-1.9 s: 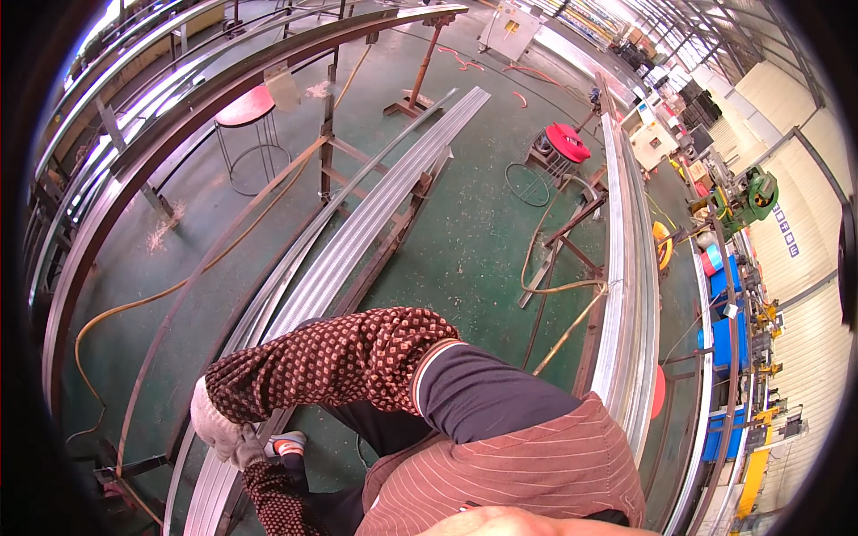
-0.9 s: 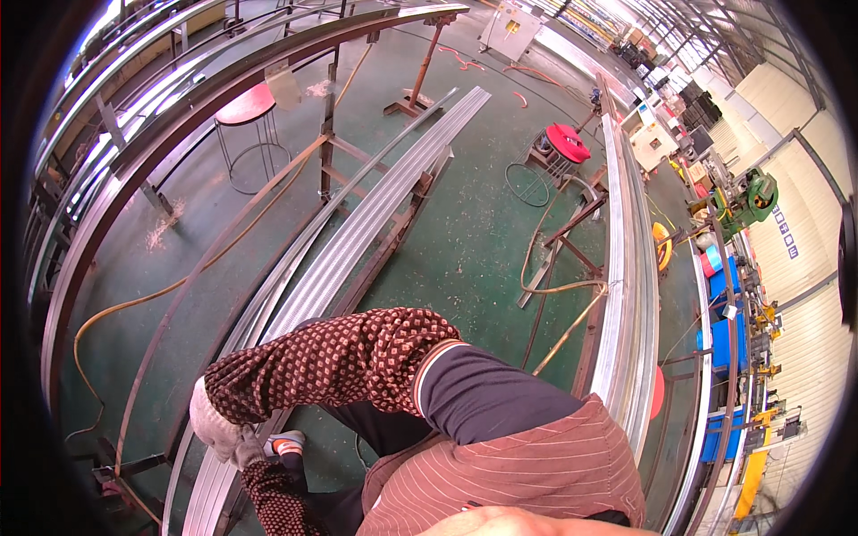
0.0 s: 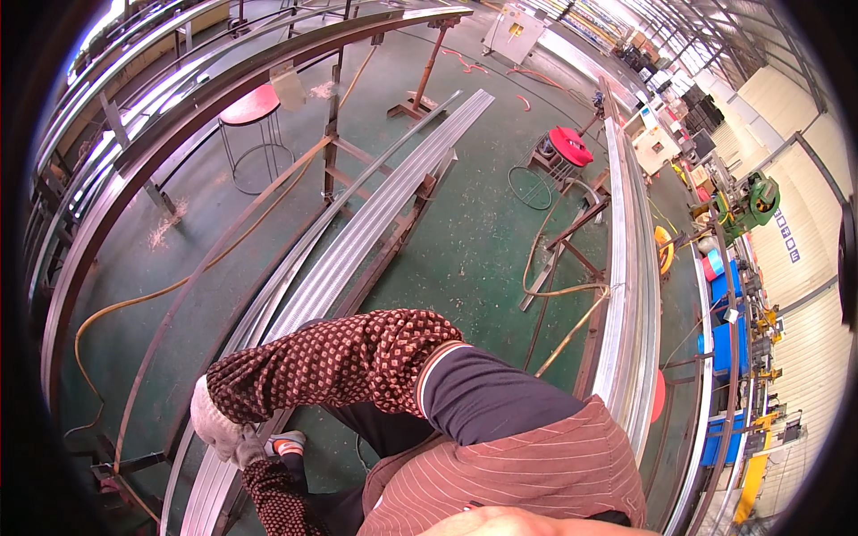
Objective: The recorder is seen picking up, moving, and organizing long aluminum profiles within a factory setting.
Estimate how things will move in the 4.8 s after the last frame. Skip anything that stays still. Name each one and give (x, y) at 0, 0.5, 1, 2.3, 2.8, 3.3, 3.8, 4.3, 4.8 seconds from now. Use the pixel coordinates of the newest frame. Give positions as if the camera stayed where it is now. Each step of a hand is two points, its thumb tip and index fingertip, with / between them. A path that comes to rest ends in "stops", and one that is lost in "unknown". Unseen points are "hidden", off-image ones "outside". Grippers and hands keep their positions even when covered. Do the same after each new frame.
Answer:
long narrow aluminum profile: (252, 327) (252, 327) (252, 327) (252, 327) (252, 327) (252, 327) (227, 366) (204, 379) (214, 364)
left hand: (294, 442)/(291, 412) (282, 421)/(270, 395) (243, 405)/(220, 402) (249, 401)/(221, 394) (247, 400)/(222, 394) (260, 416)/(236, 403) (233, 393)/(209, 374) (210, 411)/(208, 406) (265, 418)/(267, 410)
right hand: (218, 457)/(226, 439) (232, 431)/(231, 424) (238, 454)/(233, 435) (244, 441)/(234, 431) (246, 444)/(235, 432) (245, 461)/(242, 458) (265, 431)/(259, 410) (245, 464)/(236, 441) (243, 467)/(238, 442)

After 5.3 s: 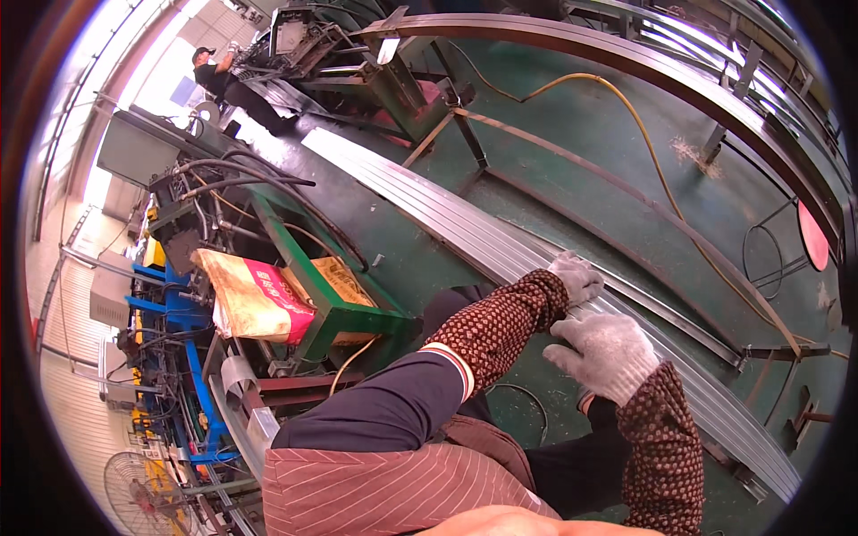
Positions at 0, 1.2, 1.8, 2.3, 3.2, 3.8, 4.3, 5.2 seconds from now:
long narrow aluminum profile: (552, 255) (570, 268) (606, 301) (608, 302) (610, 304) (681, 335) stops
left hand: (601, 292)/(600, 285) (577, 274)/(579, 268) (589, 283)/(588, 274) (592, 284)/(592, 275) (589, 281)/(587, 271) (569, 291)/(579, 261) (580, 313)/(593, 277) (579, 346)/(584, 314)
right hand: (553, 352)/(567, 333) (520, 348)/(534, 332) (500, 369)/(511, 356) (503, 361)/(510, 351) (488, 365)/(506, 353) (569, 307)/(578, 302) (530, 399)/(537, 395) (670, 478)/(660, 470)

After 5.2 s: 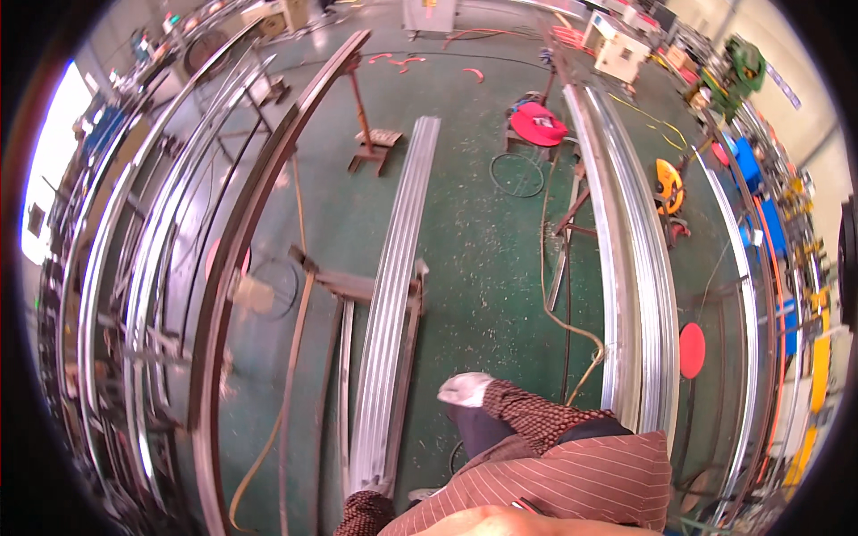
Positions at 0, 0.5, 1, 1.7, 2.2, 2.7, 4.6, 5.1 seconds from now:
red baseball cap: (539, 122) (539, 122) (539, 122) (539, 122) (533, 129) (540, 184) outside (536, 30)
left hand: (392, 479)/(374, 474) (381, 347)/(377, 349) (362, 330)/(358, 345) (399, 162)/(397, 176) (376, 104)/(376, 117) (409, 47)/(403, 54) outside outside
right hand: (440, 400)/(443, 396) (553, 326)/(551, 328) (532, 239)/(531, 249) (513, 131)/(514, 140) (518, 139)/(510, 146) (519, 195)/(512, 198) (539, 1)/(541, 5) (539, 35)/(543, 40)

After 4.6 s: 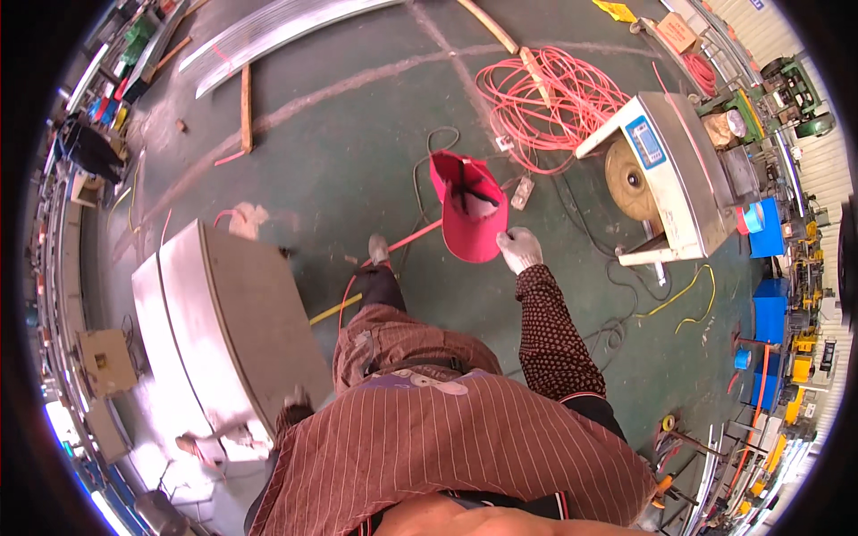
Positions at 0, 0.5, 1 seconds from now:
red baseball cap: (469, 205) (490, 276) (486, 118)
left hand: (305, 378)/(309, 372) (309, 127)/(306, 137) (383, 41)/(378, 50)
right hand: (496, 235)/(503, 241) (504, 292)/(511, 289) (500, 134)/(503, 144)

